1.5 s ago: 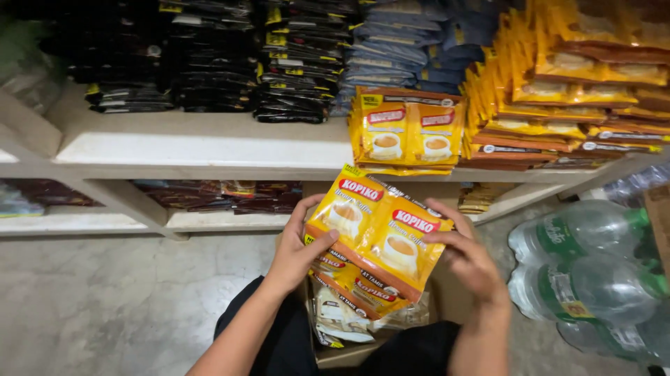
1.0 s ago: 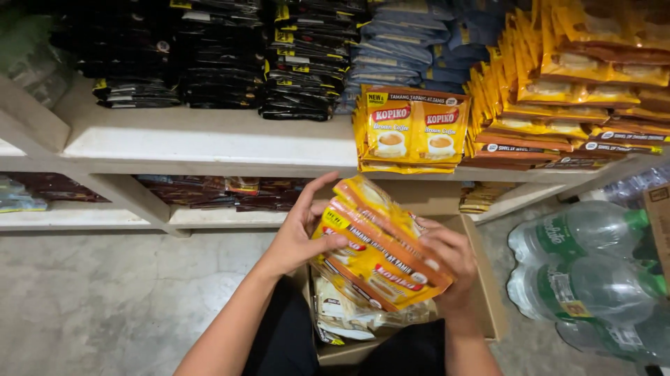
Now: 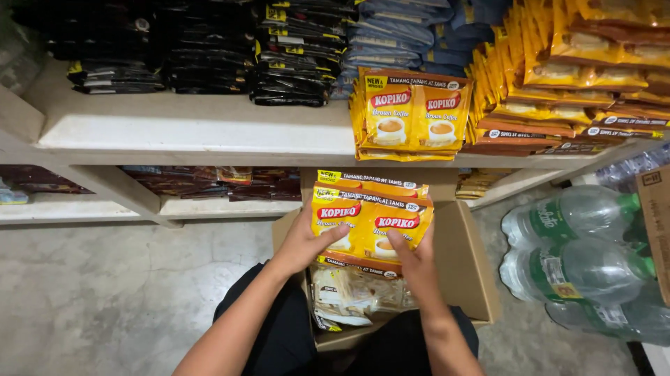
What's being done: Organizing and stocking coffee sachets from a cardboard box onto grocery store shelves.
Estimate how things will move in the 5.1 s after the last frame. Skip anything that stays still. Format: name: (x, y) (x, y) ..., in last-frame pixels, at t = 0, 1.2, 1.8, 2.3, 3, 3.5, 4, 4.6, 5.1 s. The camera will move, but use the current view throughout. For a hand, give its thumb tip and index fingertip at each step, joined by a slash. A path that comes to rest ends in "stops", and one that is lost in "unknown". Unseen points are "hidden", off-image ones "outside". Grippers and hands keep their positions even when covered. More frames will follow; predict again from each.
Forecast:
bunch of yellow Kopiko coffee sachets: (371, 223) (404, 194) (362, 251) (346, 254) (309, 209) (303, 225) (301, 231) (334, 236) (287, 256)
left hand: (348, 229)/(335, 191) (330, 249)/(336, 234) (330, 233)/(342, 230) (317, 223)/(330, 219) (257, 216)/(284, 199) (245, 230)/(281, 221) (258, 258)/(264, 227) (249, 248)/(264, 229) (256, 279)/(262, 242)
right hand: (395, 230)/(426, 198) (429, 212)/(452, 180) (412, 253)/(441, 220) (402, 269)/(380, 258) (354, 281)/(388, 215) (352, 239)/(359, 237) (384, 230)/(362, 194) (364, 272)/(377, 239) (356, 275)/(351, 193)

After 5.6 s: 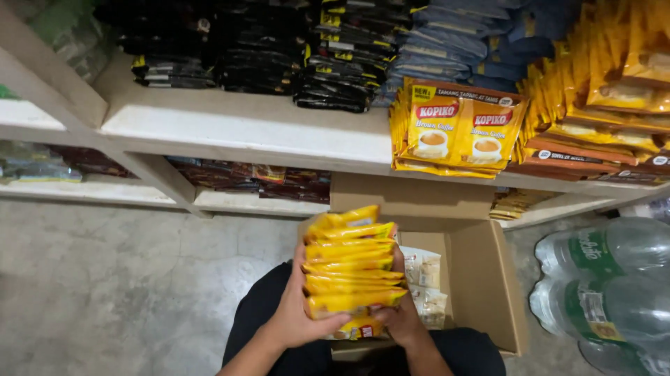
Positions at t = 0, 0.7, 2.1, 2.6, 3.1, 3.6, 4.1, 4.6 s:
bunch of yellow Kopiko coffee sachets: (351, 272) (356, 284) (486, 107) (482, 100) (499, 105) (500, 96) (506, 94) (475, 96)
left hand: (343, 316)/(314, 238) (344, 328)/(316, 240) (427, 95)/(395, 71) (419, 81)/(411, 75) (458, 143)/(479, 99) (439, 152)/(478, 84) (448, 145)/(490, 78) (374, 257)/(381, 242)
right hand: (374, 314)/(383, 241) (377, 263)/(379, 231) (518, 141)/(560, 111) (467, 135)/(487, 84) (501, 165)/(529, 105) (524, 144)/(532, 100) (521, 145)/(536, 98) (406, 261)/(405, 238)

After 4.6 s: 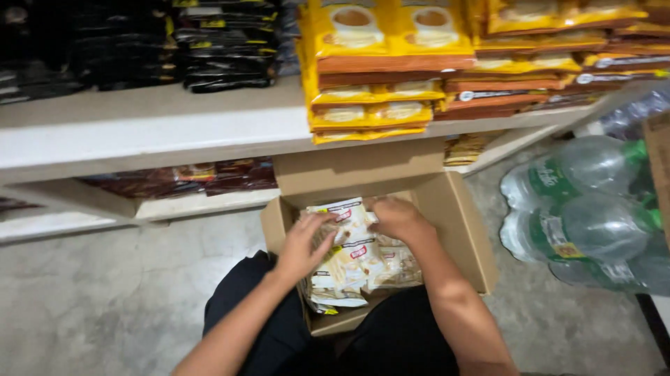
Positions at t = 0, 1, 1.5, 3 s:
left hand: (333, 235)/(337, 218) (299, 227)/(299, 216) (293, 227)/(294, 212) (286, 218)/(266, 194)
right hand: (370, 230)/(365, 207) (378, 247)/(402, 251) (346, 216)/(348, 188) (349, 227)/(352, 202)

